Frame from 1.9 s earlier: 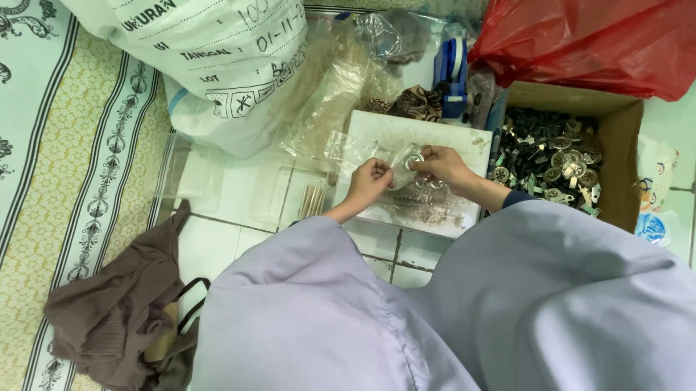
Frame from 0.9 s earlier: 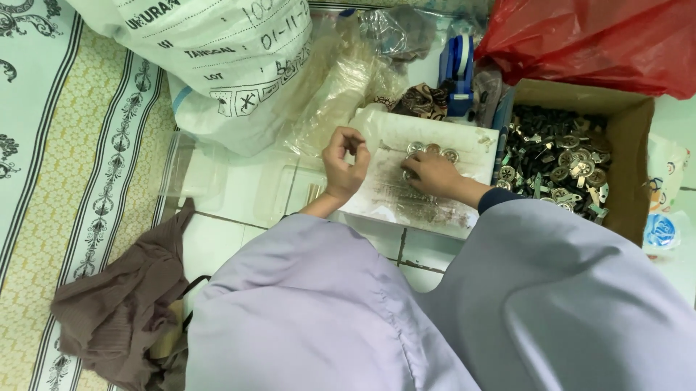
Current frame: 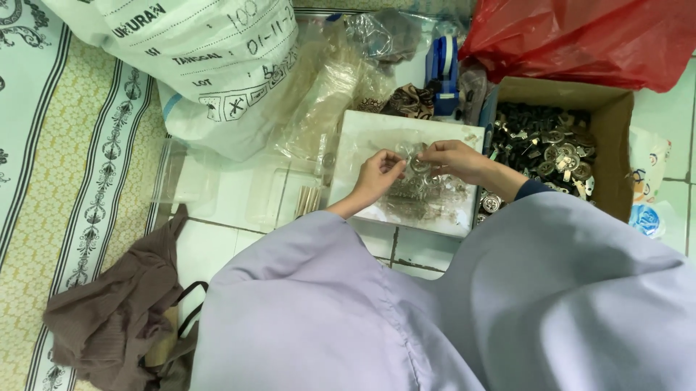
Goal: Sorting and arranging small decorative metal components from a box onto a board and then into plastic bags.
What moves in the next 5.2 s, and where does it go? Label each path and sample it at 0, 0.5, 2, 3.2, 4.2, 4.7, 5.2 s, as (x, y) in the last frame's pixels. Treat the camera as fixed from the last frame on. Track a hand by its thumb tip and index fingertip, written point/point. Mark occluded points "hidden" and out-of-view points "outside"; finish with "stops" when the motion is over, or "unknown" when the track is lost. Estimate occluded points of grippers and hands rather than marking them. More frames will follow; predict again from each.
clear plastic bag: (391, 165) (388, 155) (377, 160) (378, 156) (371, 130) (396, 148) (395, 157)
left hand: (405, 163)/(402, 162) (389, 157)/(388, 155) (423, 166)/(422, 161) (405, 151)/(403, 146) (358, 134)/(361, 131) (398, 145)/(397, 144) (408, 163)/(406, 160)
right hand: (417, 156)/(425, 163) (412, 136)/(420, 151) (436, 141)/(439, 150) (437, 146)/(431, 134) (434, 126)/(435, 125) (428, 175)/(423, 160) (424, 173)/(425, 162)

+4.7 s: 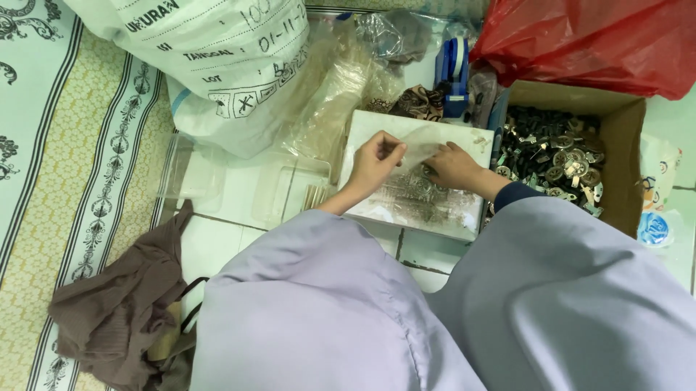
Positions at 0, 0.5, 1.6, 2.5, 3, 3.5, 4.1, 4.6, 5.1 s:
clear plastic bag: (402, 150) (401, 159) (367, 140) (405, 167) (400, 165) (373, 139) (410, 171) stops
round bronze-toned ornament: (445, 171) (445, 171) (445, 171) (448, 171) (450, 157) hidden hidden hidden hidden
round silver ornament: hidden hidden (431, 167) (431, 167) (431, 167) (431, 167) hidden hidden (445, 163)
left hand: (404, 147)/(403, 146) (413, 165)/(412, 162) (344, 133)/(348, 145) (415, 161)/(412, 161) (417, 160)/(414, 159) (365, 125)/(361, 127) (419, 166)/(417, 164) (418, 176)/(415, 173) (415, 173)/(414, 171)
right hand: (433, 177)/(429, 162) (429, 175)/(431, 164) (439, 139)/(438, 131) (443, 181)/(448, 173) (444, 157)/(447, 153) (441, 143)/(446, 140) (437, 174)/(437, 158) (435, 176)/(434, 156) (439, 176)/(438, 168)

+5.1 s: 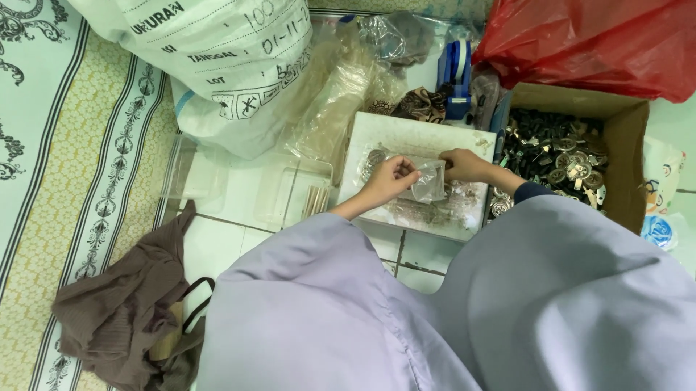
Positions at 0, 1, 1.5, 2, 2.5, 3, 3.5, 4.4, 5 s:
clear plastic bag: (409, 176) (381, 155) (404, 161) (410, 167) (409, 165) (410, 157) (380, 152) (409, 159) (384, 149)
round silver ornament: hidden (427, 187) (423, 189) (429, 191) (452, 140) (446, 146) hidden hidden hidden
round silver ornament: (447, 163) (447, 163) (447, 163) (447, 163) (447, 163) (447, 163) (448, 163) (448, 135) hidden
left hand: (416, 174)/(415, 172) (369, 144)/(368, 149) (408, 153)/(403, 154) (415, 159)/(410, 156) (417, 161)/(413, 158) (409, 155)/(405, 153) (369, 141)/(364, 143) (409, 156)/(409, 152) (374, 135)/(369, 133)
right hand: (440, 177)/(439, 169) (447, 132)/(448, 138) (429, 199)/(426, 180) (424, 200)/(424, 175) (450, 129)/(453, 138) (440, 138)/(441, 148) (449, 169)/(460, 152) (444, 135)/(458, 137) (446, 157)/(450, 149)

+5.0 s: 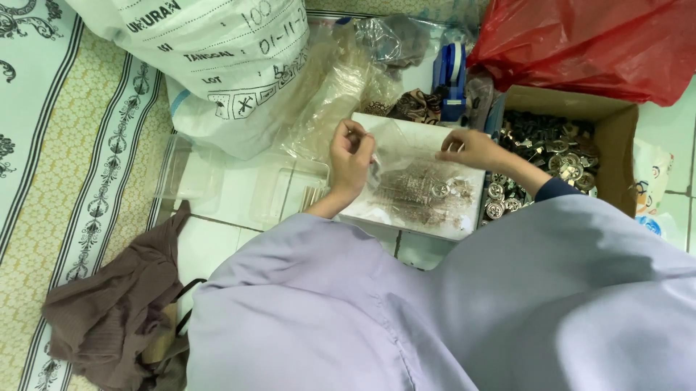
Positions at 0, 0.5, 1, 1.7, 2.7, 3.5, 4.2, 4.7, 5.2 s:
clear plastic bag: (381, 150) (399, 159) (404, 161) (406, 162) (404, 157) (413, 169) (442, 140) (444, 123) (402, 98)
left hand: (371, 137)/(366, 135) (391, 150)/(388, 147) (395, 153)/(393, 149) (399, 152)/(397, 148) (390, 140)/(386, 143) (405, 156)/(401, 155) (419, 140)/(413, 131) (427, 180)/(425, 174) (422, 168)/(411, 149)
right hand: (441, 159)/(445, 151) (438, 203)/(436, 183) (438, 202)/(440, 185) (437, 201)/(439, 181) (419, 127)/(427, 126) (454, 198)/(452, 182) (429, 151)/(420, 145) (454, 125)/(431, 127) (433, 157)/(429, 151)

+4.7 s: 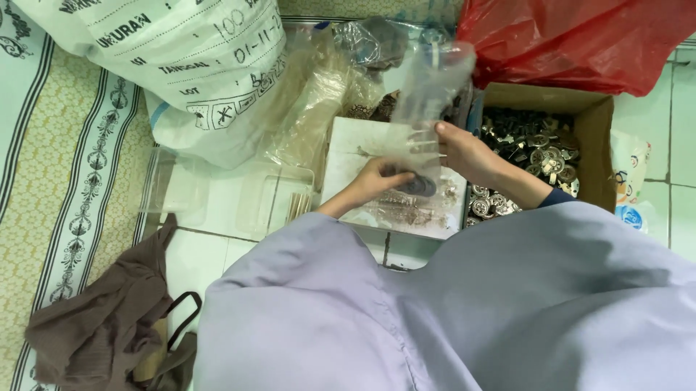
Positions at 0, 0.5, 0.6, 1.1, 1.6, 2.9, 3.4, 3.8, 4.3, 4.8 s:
clear plastic bag: (428, 122) (386, 98) (368, 109) (371, 121) (381, 135) (413, 144) (414, 151) (406, 164) stops
left hand: (415, 179)/(412, 173) (409, 167)/(398, 149) (409, 170)/(400, 157) (409, 177)/(402, 163) (401, 183)/(399, 167) (406, 190)/(403, 178) (397, 192)/(395, 191) (400, 165)/(399, 157) (385, 141)/(397, 130) (374, 146)/(383, 153)
right hand: (438, 123)/(416, 126) (419, 156)/(415, 150) (419, 157)/(414, 154) (423, 163)/(419, 164) (427, 158)/(425, 158) (425, 172)/(416, 164) (416, 165)/(406, 177) (418, 150)/(411, 150) (430, 141)/(418, 127) (439, 143)/(427, 147)

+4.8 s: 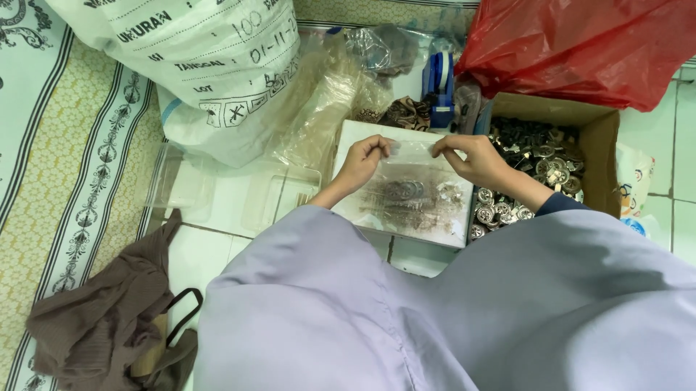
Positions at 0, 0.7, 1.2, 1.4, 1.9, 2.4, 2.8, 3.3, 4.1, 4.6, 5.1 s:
clear plastic bag: (409, 173) (409, 171) (411, 175) (411, 177) (409, 177) (408, 180) (408, 178) (408, 183) stops
left hand: (381, 150)/(390, 157) (388, 148)/(391, 139) (385, 157)/(395, 156) (397, 165)/(396, 158) (390, 160)/(392, 150) (390, 166)/(393, 163) (388, 162)/(390, 151) (386, 172)/(393, 169) (386, 173)/(391, 166) (393, 178)/(396, 172) (389, 172)/(391, 166)
right hand: (446, 148)/(434, 152) (437, 149)/(434, 141) (444, 149)/(435, 147) (446, 153)/(436, 149) (440, 150)/(432, 144) (438, 159)/(430, 152) (438, 155)/(431, 142) (438, 165)/(431, 163) (434, 167)/(420, 163) stops

